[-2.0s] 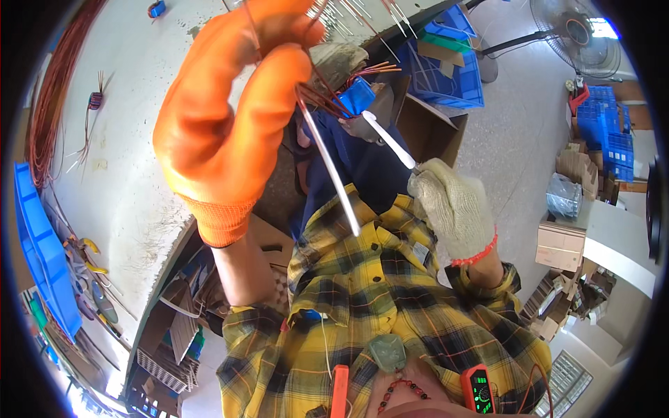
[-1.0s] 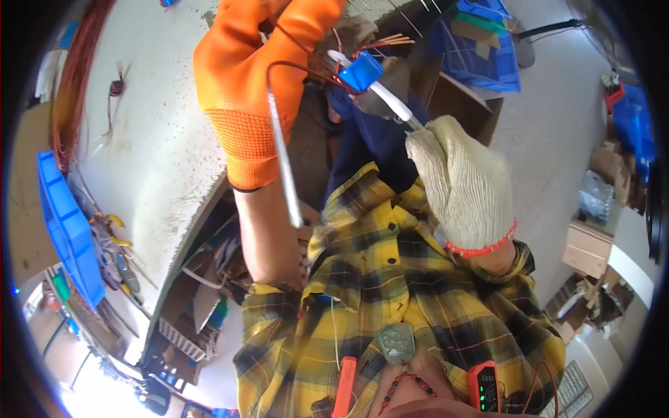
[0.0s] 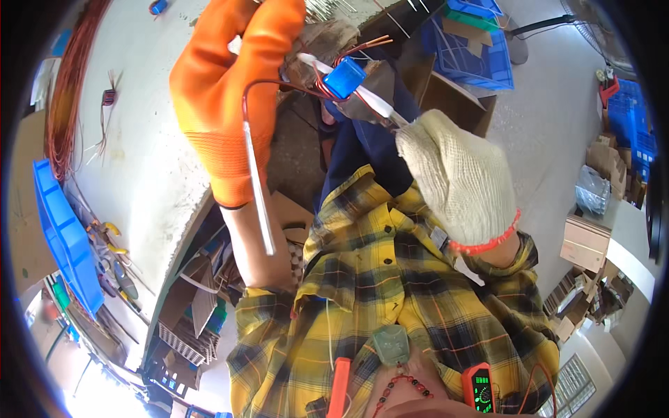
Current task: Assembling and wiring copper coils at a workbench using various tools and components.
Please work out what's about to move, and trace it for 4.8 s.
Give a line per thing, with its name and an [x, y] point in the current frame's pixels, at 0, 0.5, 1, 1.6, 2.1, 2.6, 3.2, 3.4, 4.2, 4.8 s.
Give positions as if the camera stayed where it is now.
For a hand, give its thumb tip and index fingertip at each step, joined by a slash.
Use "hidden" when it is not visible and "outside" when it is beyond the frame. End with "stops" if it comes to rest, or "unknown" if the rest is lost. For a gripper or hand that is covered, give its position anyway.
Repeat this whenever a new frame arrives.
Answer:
white hook tool with yellow handle: [374, 101] [449, 162] [359, 126] [428, 143] [390, 127] [384, 139] [373, 101] [377, 103] [386, 132] [381, 123]
blue-core copper coil: [343, 78] [342, 78] [319, 80] hidden hidden [339, 98] [349, 82] [354, 82] [359, 100] [359, 100]
left hand: outside [268, 78]/[271, 21] [280, 32]/outside [370, 90]/[381, 75] [350, 26]/outside [292, 17]/outside outside [323, 6]/[327, 11] [482, 207]/[483, 164] [450, 174]/[462, 121]
right hand: [390, 139]/[417, 137] [459, 204]/[457, 208] [406, 203]/[406, 194] [451, 180]/[443, 184] [421, 158]/[417, 158] [414, 164]/[418, 165] [389, 137]/[401, 129] [396, 147]/[401, 137] [426, 218]/[423, 208] [411, 200]/[421, 195]

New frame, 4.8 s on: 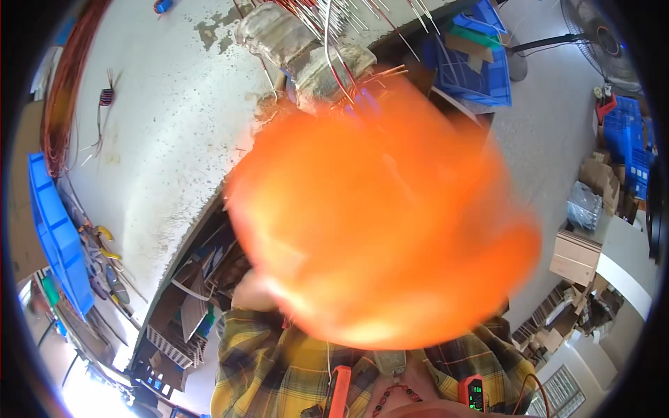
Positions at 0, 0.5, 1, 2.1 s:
white hook tool with yellow handle: [388, 145] [385, 137] [401, 185] [423, 186]
left hand: [470, 222]/[493, 181] [333, 10]/outside [484, 257]/[485, 228] [471, 252]/[465, 234]
right hand: [411, 221]/[420, 216] [404, 194]/[395, 184] [416, 243]/[411, 236] [420, 241]/[416, 241]

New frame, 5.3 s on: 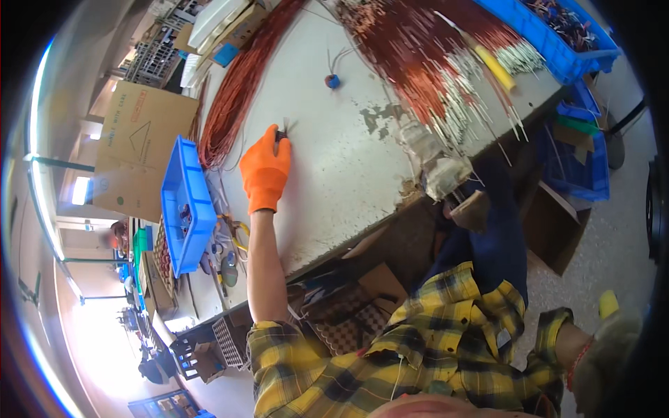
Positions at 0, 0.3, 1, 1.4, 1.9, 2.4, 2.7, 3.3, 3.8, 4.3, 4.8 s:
white hook tool with yellow handle: hidden [630, 260] [568, 179] [532, 175] [498, 182] [525, 173] [508, 191] [504, 191] [500, 196] stops
blue-core copper coil: [280, 135] [290, 142] [462, 228] [465, 223] [459, 221] [458, 205] [454, 197] [457, 205] [441, 214] [438, 213] [455, 206]
left hand: [284, 141]/[274, 130] [300, 145]/[289, 126] [357, 338]/[380, 332] [440, 259]/[405, 173] [423, 251]/[409, 179] [432, 233]/[428, 206] [436, 225]/[434, 202] [441, 236]/[432, 199] [406, 234]/[389, 206] [406, 197]/[390, 172] [416, 222]/[411, 185]

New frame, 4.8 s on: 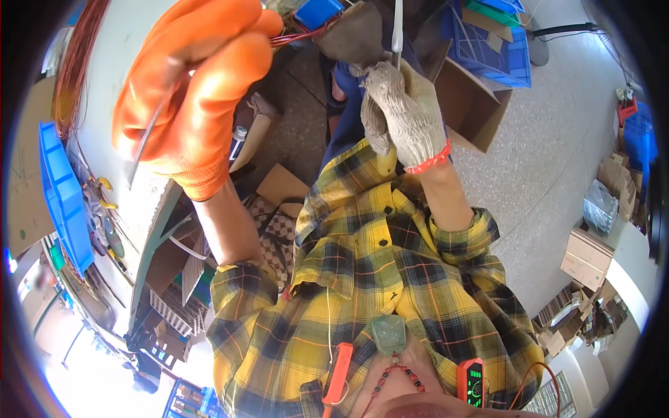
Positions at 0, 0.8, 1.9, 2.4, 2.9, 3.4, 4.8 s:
white hook tool with yellow handle: [397, 31] [399, 31] [378, 77] [452, 205] [410, 88] [367, 48] [431, 127]
blue-core copper coil: [318, 13] [334, 11] [315, 11] [361, 2] [337, 14] [336, 19] [302, 21]
left hand: [248, 56]/[232, 6] [276, 81]/[260, 52] [227, 8]/outside [294, 84]/[304, 32] [233, 20]/outside outside [349, 61]/[389, 52]
right hand: [375, 68]/[361, 76] [391, 69]/[362, 78] [401, 141]/[411, 133] [470, 226]/[466, 242] [437, 134]/[442, 128] [397, 107]/[413, 107] [459, 162]/[452, 177]

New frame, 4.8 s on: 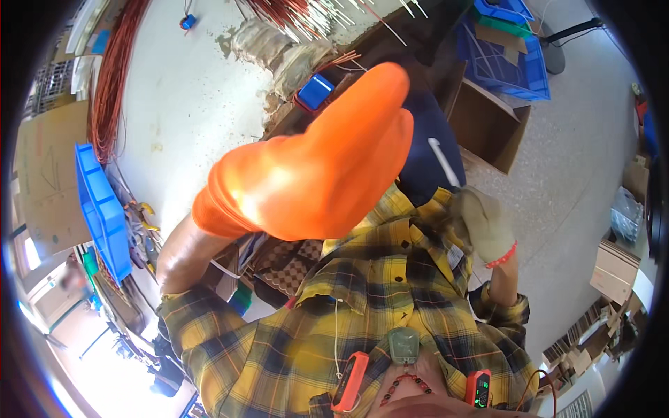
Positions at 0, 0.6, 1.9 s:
white hook tool with yellow handle: [443, 163] [388, 154] [376, 123]
blue-core copper coil: [315, 92] [327, 85] [334, 98]
left hand: [355, 123]/[385, 116] [321, 45]/[305, 22] [296, 23]/[320, 16]
right hand: [468, 196]/[463, 209] [426, 187]/[423, 196] [390, 154]/[405, 155]

